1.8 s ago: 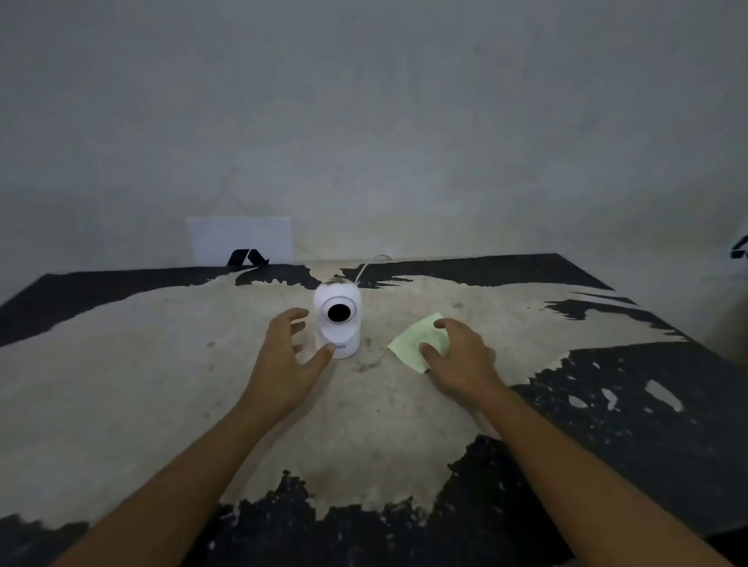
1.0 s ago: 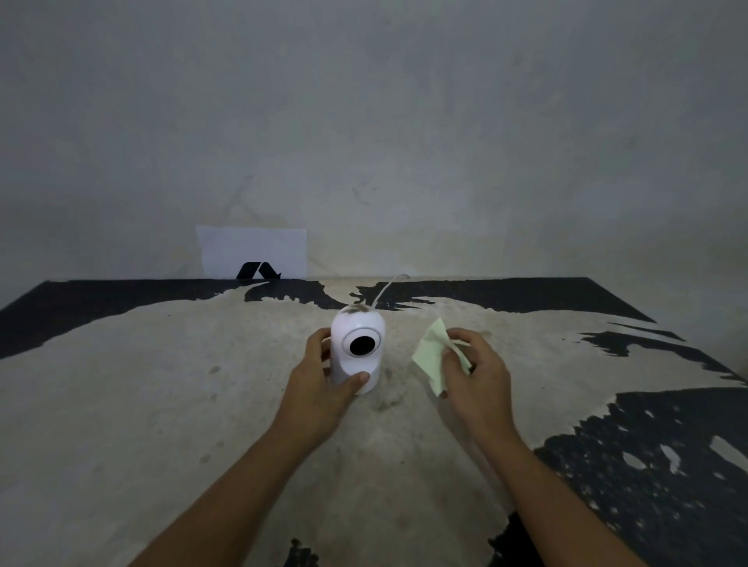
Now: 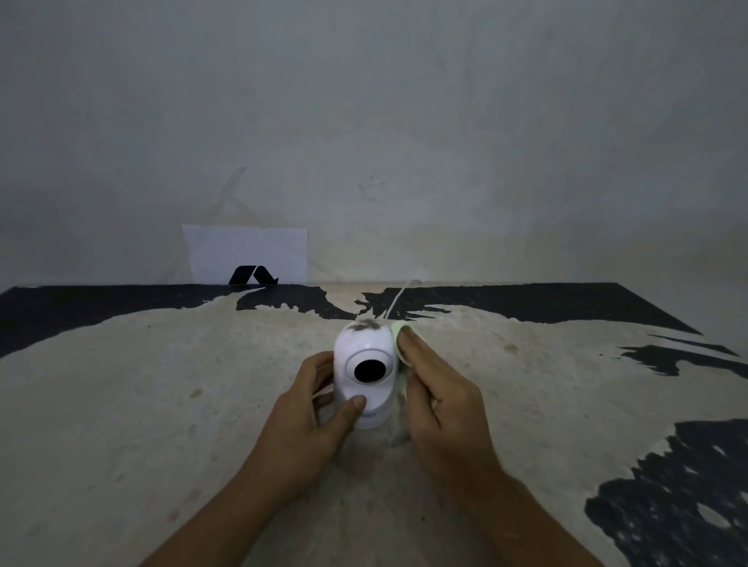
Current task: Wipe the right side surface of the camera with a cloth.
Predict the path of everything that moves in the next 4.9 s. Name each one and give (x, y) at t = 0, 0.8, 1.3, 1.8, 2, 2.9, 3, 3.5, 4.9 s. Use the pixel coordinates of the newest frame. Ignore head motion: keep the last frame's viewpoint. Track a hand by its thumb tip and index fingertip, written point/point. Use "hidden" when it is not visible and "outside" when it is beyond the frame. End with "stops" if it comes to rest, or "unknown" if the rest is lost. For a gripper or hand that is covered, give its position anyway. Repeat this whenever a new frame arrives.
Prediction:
light green cloth: (400, 336) (394, 329) (414, 346) (403, 350) (421, 345) (392, 342) (395, 340) (404, 355) (401, 373)
right hand: (411, 371)/(409, 328) (404, 363)/(402, 326) (410, 370)/(403, 322) (397, 367)/(386, 333) (414, 361)/(404, 321) (395, 372)/(385, 333) (401, 369)/(388, 330) (414, 363)/(398, 324) (404, 365)/(399, 335)

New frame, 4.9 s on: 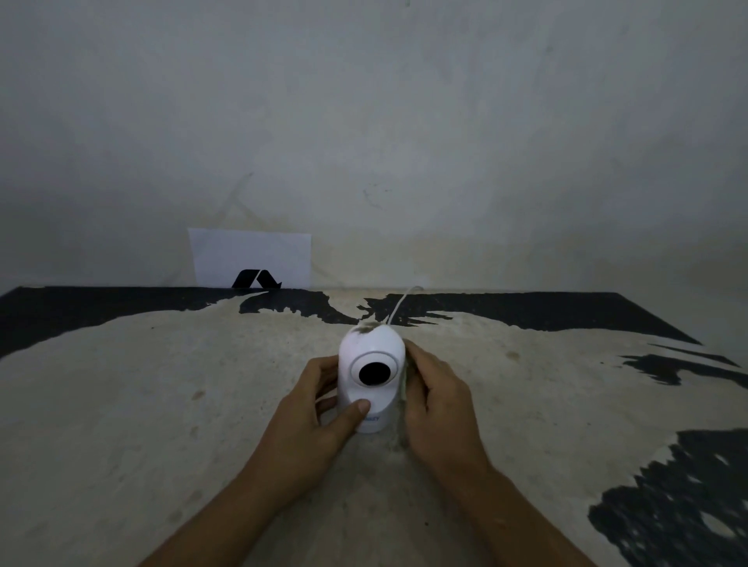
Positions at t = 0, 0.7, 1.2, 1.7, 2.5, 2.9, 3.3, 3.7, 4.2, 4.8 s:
light green cloth: (404, 376) (395, 357) (411, 385) (412, 371) (396, 343) (379, 334) (393, 324) (378, 319) (405, 346) (418, 380)
right hand: (407, 368)/(402, 338) (392, 384)/(383, 352) (407, 382)/(399, 357) (401, 368)/(400, 337) (386, 366)/(381, 339) (371, 379)/(365, 346) (398, 356)/(396, 320) (397, 359)/(389, 323) (424, 358)/(415, 327) (417, 366)/(408, 351)

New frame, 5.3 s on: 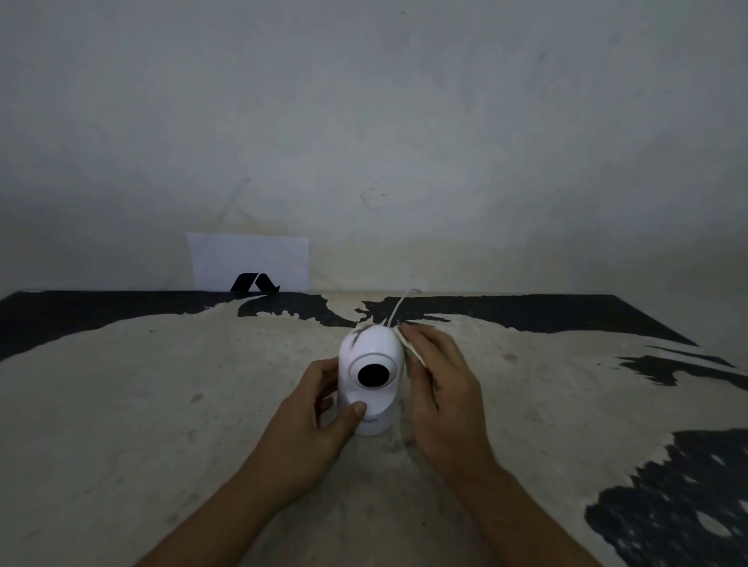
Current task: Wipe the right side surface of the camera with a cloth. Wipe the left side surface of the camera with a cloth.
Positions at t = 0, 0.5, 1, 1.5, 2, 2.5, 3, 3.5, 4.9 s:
light green cloth: (408, 345) (398, 342) (410, 357) (424, 374) (367, 386) (321, 359) (360, 349) (348, 360) (350, 349)
left hand: (370, 404)/(355, 358) (371, 403)/(356, 358) (371, 403)/(354, 358) (366, 402)/(341, 354) (369, 408)/(356, 365) (312, 370)/(311, 341) (356, 391)/(355, 346) (361, 384)/(343, 334) (357, 392)/(349, 332)
right hand: (412, 359)/(405, 327) (404, 355)/(395, 321) (407, 360)/(396, 339) (415, 376)/(415, 357) (362, 410)/(389, 353) (390, 385)/(406, 343) (360, 393)/(392, 336) (360, 392)/(392, 339) (344, 406)/(391, 338)

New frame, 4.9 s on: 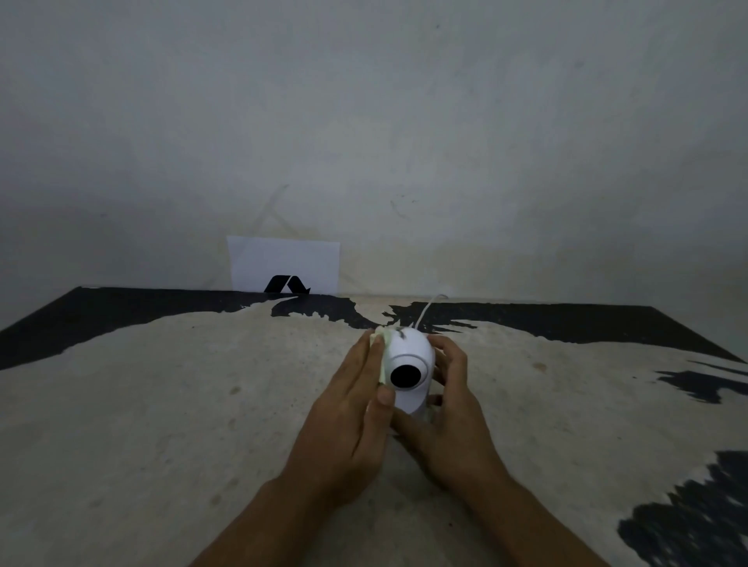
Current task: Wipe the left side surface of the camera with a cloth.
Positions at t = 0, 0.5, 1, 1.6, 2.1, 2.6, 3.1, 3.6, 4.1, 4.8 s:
light green cloth: (383, 350) (397, 340) (402, 340) (385, 362) (377, 351) (394, 344) (416, 330) (433, 335) (410, 327) (381, 377)
left hand: (390, 390)/(381, 334) (417, 404)/(413, 350) (416, 398)/(413, 345) (380, 368)/(398, 336) (363, 316)/(390, 356) (377, 313)/(416, 320) (434, 375)/(431, 322) (438, 362)/(439, 327) (432, 382)/(437, 338) (378, 379)/(388, 345)

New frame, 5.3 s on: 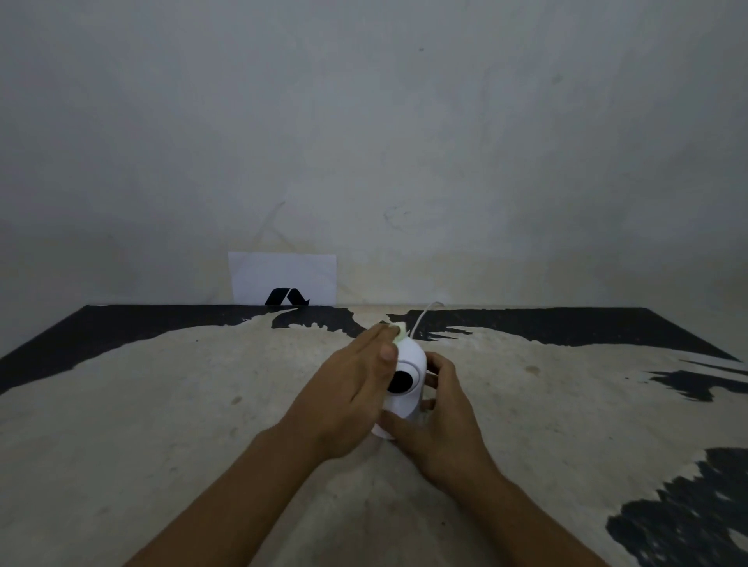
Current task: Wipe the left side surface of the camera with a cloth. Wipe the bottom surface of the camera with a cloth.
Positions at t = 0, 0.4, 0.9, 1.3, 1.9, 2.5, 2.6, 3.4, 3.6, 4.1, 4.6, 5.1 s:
light green cloth: (395, 332) (407, 352) (379, 378) (377, 403) (395, 413) (390, 422) (388, 420) (425, 410) (423, 401) (420, 423) (406, 422) (432, 407)
left hand: (390, 346)/(400, 323) (423, 418)/(428, 367) (405, 440)/(363, 361) (382, 420)/(393, 398) (349, 402)/(387, 404) (362, 394)/(366, 359) (360, 393)/(365, 358) (373, 406)/(367, 361) (374, 408)/(369, 362) (378, 412)/(374, 363) (374, 411)/(374, 362) (378, 420)/(379, 361)
right hand: (372, 412)/(411, 359) (381, 413)/(409, 358) (373, 419)/(411, 359) (370, 424)/(412, 348) (388, 402)/(417, 345) (381, 405)/(416, 347) (378, 404)/(413, 347) (423, 402)/(423, 350) (426, 386)/(427, 374) (410, 411)/(433, 408) (394, 402)/(416, 403) (429, 394)/(450, 396)

